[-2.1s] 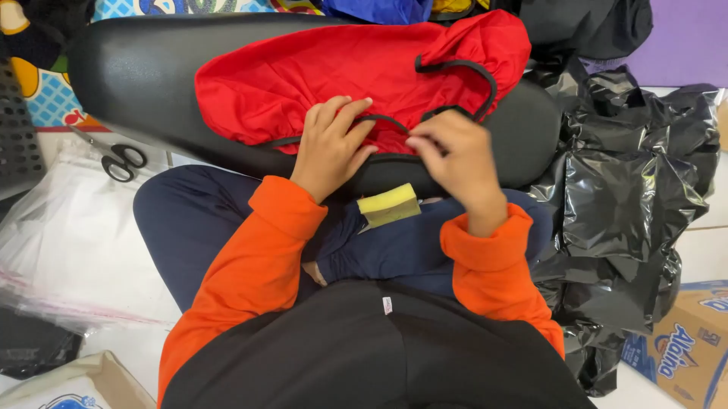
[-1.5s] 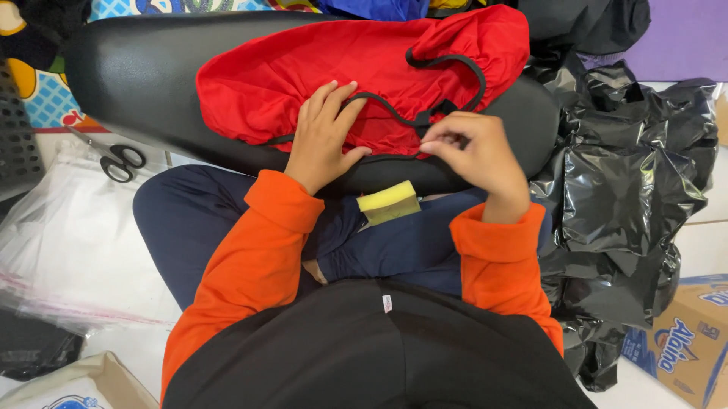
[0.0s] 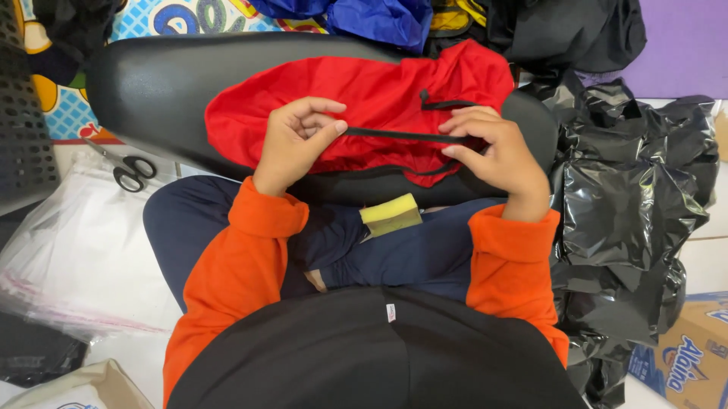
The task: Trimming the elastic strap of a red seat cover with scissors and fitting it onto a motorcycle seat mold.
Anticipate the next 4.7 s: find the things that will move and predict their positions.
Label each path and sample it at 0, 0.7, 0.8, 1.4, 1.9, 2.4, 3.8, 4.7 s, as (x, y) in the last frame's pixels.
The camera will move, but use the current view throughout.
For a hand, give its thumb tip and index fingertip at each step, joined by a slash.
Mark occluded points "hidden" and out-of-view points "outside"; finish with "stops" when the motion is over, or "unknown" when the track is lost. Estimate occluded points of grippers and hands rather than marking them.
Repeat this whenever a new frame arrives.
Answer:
red seat cover with black elastic trim: (364, 108) (419, 128) (413, 130) (374, 131) (332, 135) (394, 147) (383, 213) (420, 206)
left hand: (338, 126)/(340, 106) (314, 108)/(309, 86) (309, 104)/(314, 99) (224, 68)/(236, 101) (389, 155)/(372, 156) (381, 158)/(342, 164) (353, 152)/(307, 162) (363, 183)/(341, 178)
right hand: (444, 146)/(448, 144) (568, 104)/(566, 108) (557, 104)/(553, 107) (504, 128)/(499, 119) (417, 148)/(393, 146) (528, 137)/(519, 143) (404, 185)/(410, 154) (523, 149)/(542, 169)

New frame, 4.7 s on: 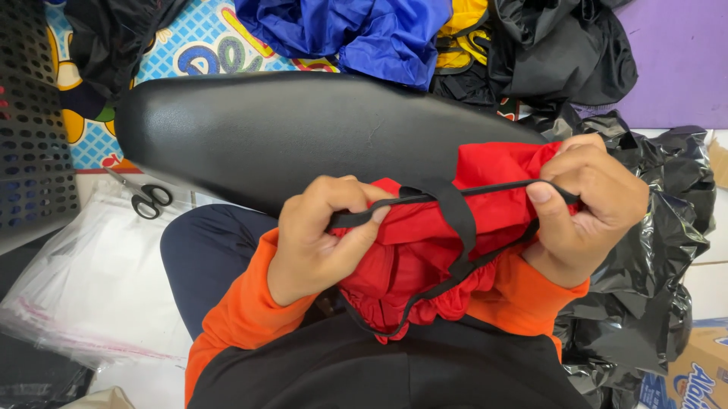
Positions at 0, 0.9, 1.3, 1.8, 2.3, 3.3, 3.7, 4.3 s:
red seat cover with black elastic trim: (432, 239) (350, 179) (385, 189) (389, 194) (398, 198) (388, 192) (388, 205) (408, 198)
left hand: (379, 217)/(359, 214) (392, 226)/(393, 231) (390, 231)/(388, 248) (415, 250)/(417, 236) (398, 266)/(405, 258) (413, 240)/(430, 233) (345, 224)/(360, 213) (377, 221)/(382, 200)
right hand: (528, 186)/(547, 203) (387, 242)/(427, 196) (415, 228)/(419, 192) (463, 241)/(445, 234) (437, 211)/(422, 205) (454, 232)/(440, 237) (515, 215)/(514, 201) (504, 209)/(497, 209)

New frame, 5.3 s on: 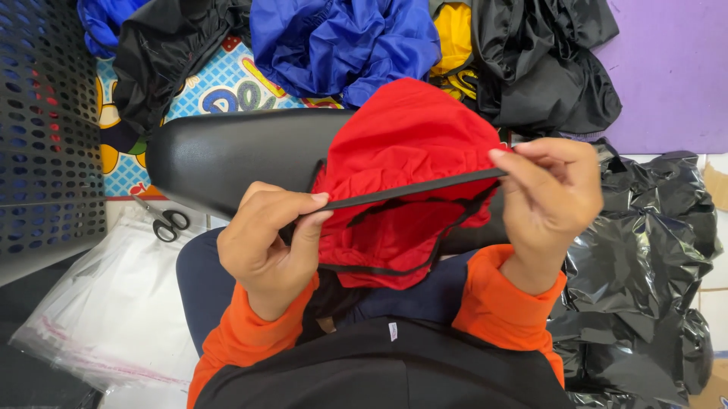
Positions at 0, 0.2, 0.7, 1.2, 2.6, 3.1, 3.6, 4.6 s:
red seat cover with black elastic trim: (404, 182) (411, 176) (406, 211) (387, 201) (404, 232) (393, 213) (197, 241) (186, 226)
left hand: (326, 200)/(327, 198) (334, 217)/(326, 210) (283, 186)/(286, 188) (365, 208)/(355, 162) (327, 194)/(327, 205) (390, 232)/(381, 217) (312, 279)/(310, 260) (134, 235)/(114, 224)
right hand: (505, 150)/(493, 149) (517, 156)/(523, 145) (526, 198)/(498, 217) (438, 210)/(428, 208) (489, 189)/(467, 199) (461, 187)/(444, 194) (160, 204)/(165, 202) (144, 227)/(142, 220)

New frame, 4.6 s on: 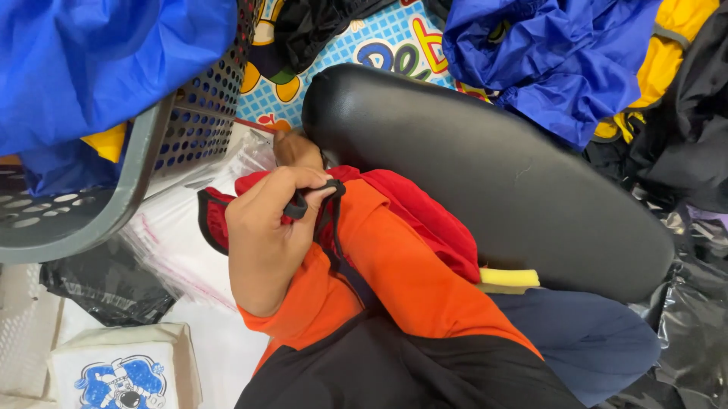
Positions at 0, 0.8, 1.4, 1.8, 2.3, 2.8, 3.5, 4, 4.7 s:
red seat cover with black elastic trim: (381, 210) (477, 233) (567, 257) (579, 268) (576, 289) (546, 200) (485, 218) (575, 243) (524, 265)
black-handled scissors: hidden (714, 242) (723, 300) outside outside (722, 268) (707, 296) outside (618, 257)
left hand: (327, 196)/(321, 182) (509, 244)/(499, 230) (537, 237)/(561, 221) (555, 295)/(550, 283) (544, 263)/(540, 261) (461, 176)/(462, 166) (561, 272)/(559, 280) (456, 319)/(452, 309) (547, 329)/(511, 310)
right hand: (263, 160)/(262, 152) (631, 231)/(634, 214) (647, 296)/(672, 284) (684, 309)/(701, 287) (664, 304)/(696, 283) (637, 259)/(684, 249) (622, 302)/(659, 295) outside (569, 257)/(586, 255)

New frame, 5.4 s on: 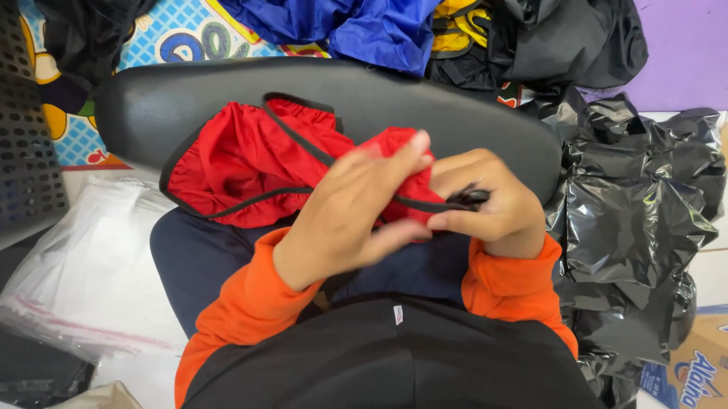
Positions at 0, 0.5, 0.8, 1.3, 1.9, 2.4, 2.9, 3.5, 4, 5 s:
red seat cover with black elastic trim: (290, 165) (321, 158) (350, 144) (382, 199) (367, 116) (361, 139) (363, 211) (355, 198) (349, 179) (360, 182)
black-handled scissors: (472, 198) (436, 222) (560, 125) (535, 146) (433, 202) (448, 171) (479, 179) (461, 163) (448, 155) (549, 136)
left hand: (426, 232)/(420, 142) (333, 173)/(328, 156) (293, 205)/(324, 191) (301, 187)/(302, 191) (389, 192)/(394, 135) (300, 159)/(305, 156) (314, 176)/(313, 182) (304, 143)/(302, 150) (407, 184)/(397, 183) (380, 177)/(380, 182)
right hand: (438, 225)/(449, 218) (361, 202)/(416, 202) (480, 141)/(519, 137) (483, 184)/(502, 164) (402, 161)/(418, 168) (422, 161)/(427, 154) (465, 207)/(455, 205) (448, 186)/(434, 188) (433, 181)/(422, 178) (573, 135)/(549, 123)

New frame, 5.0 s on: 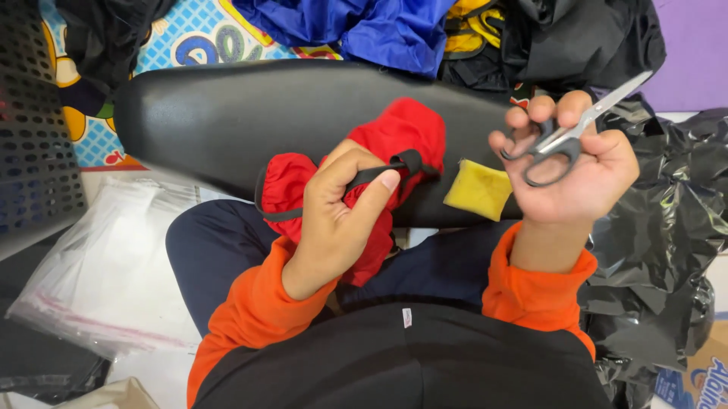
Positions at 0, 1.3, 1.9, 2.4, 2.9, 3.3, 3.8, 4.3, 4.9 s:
black-handled scissors: (569, 134) (484, 147) (492, 205) (502, 183) (494, 176) (457, 235) (455, 232) (455, 229) (500, 229)
left hand: (391, 181)/(390, 186) (399, 204)/(408, 179) (392, 194)/(396, 161) (390, 190)/(394, 168) (382, 182)/(379, 176) (385, 191)/(388, 180) (397, 209)/(396, 195) (398, 210)/(393, 197) (394, 195)/(386, 189)
right hand: (594, 133)/(569, 121) (450, 166)/(460, 129) (450, 243)/(456, 187) (445, 179)/(471, 165) (462, 228)/(464, 181) (514, 263)/(444, 271) (511, 254)/(446, 270) (508, 251)/(450, 263) (517, 256)/(475, 211)

